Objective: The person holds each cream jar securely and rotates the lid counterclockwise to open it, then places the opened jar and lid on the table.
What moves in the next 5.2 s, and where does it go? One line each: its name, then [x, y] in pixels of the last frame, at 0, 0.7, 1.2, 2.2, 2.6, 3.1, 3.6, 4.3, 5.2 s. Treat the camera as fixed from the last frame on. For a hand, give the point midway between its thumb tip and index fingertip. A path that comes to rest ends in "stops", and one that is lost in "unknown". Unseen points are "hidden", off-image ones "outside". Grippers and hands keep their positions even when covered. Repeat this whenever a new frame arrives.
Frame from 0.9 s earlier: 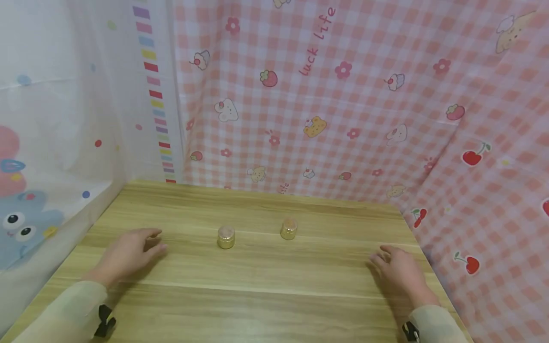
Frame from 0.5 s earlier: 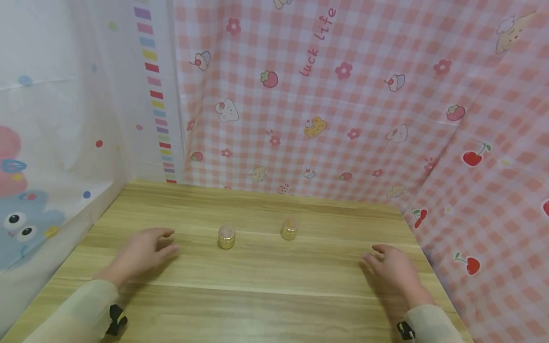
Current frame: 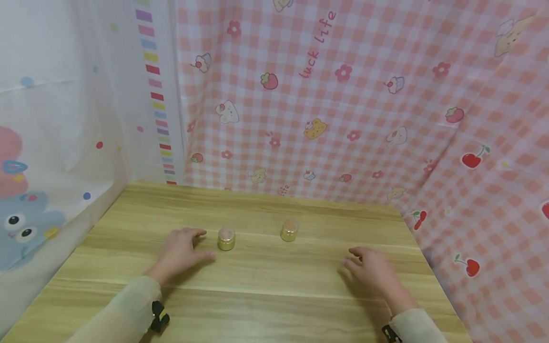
small amber glass cream jar: [226, 244] [225, 243] [241, 250] [263, 266] stops
gold jar lid with white lining: [226, 234] [226, 234] [247, 243] [273, 264] stops
left hand: [213, 239] [231, 238] [249, 247] [273, 265] stops
right hand: [341, 252] [317, 259] [290, 260] [273, 258] [271, 264] [270, 270] [270, 267] stops

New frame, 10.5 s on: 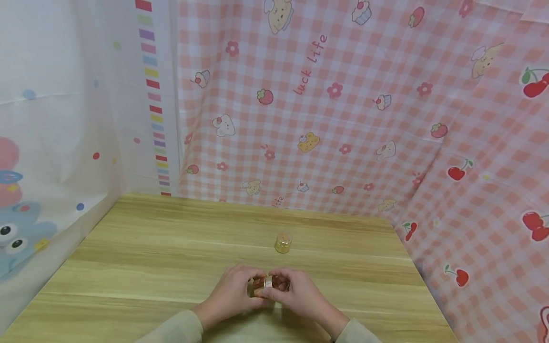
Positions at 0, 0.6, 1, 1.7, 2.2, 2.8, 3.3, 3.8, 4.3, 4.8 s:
small amber glass cream jar: [258, 287] [257, 286] [258, 286] [257, 286] [256, 286] [256, 287] [254, 286] [251, 278] [243, 267] [237, 265]
gold jar lid with white lining: [268, 283] [267, 283] [267, 283] [267, 283] [267, 284] [268, 284] [269, 282] [274, 277] [274, 271] [273, 271]
left hand: [268, 287] [266, 284] [266, 285] [265, 284] [266, 286] [265, 286] [262, 284] [256, 274] [249, 265] [243, 263]
right hand: [264, 278] [265, 276] [266, 277] [265, 276] [265, 279] [265, 277] [266, 275] [270, 272] [270, 267] [269, 267]

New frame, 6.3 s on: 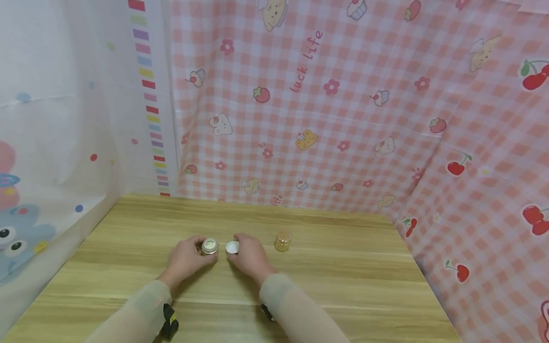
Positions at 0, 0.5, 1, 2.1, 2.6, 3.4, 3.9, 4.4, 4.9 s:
small amber glass cream jar: [282, 246] [282, 246] [282, 246] [283, 244] [283, 244] [290, 264] [288, 290] [282, 291] [279, 293]
gold jar lid: [283, 237] [283, 237] [283, 237] [284, 236] [284, 236] [286, 256] [281, 285] [274, 286] [270, 288]
left hand: [215, 247] [215, 246] [209, 248] [247, 266] [250, 266] [256, 267] [275, 272] [275, 279] [275, 283]
right hand: [233, 243] [232, 242] [251, 261] [280, 239] [279, 239] [282, 261] [274, 291] [269, 291] [265, 293]

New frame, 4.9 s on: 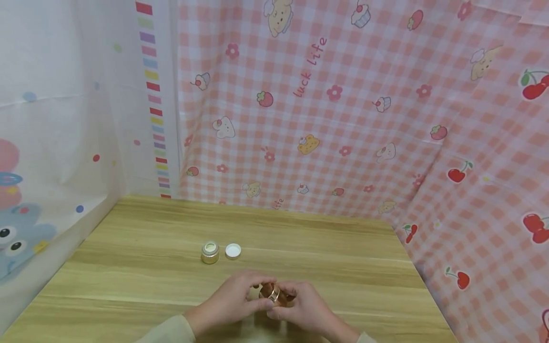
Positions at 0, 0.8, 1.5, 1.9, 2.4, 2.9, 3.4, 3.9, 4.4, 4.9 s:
left hand: [275, 288] [274, 284] [275, 287] [275, 276] [274, 286] stops
right hand: [265, 297] [265, 289] [265, 289] [268, 286] [271, 292] [271, 293] [270, 289] stops

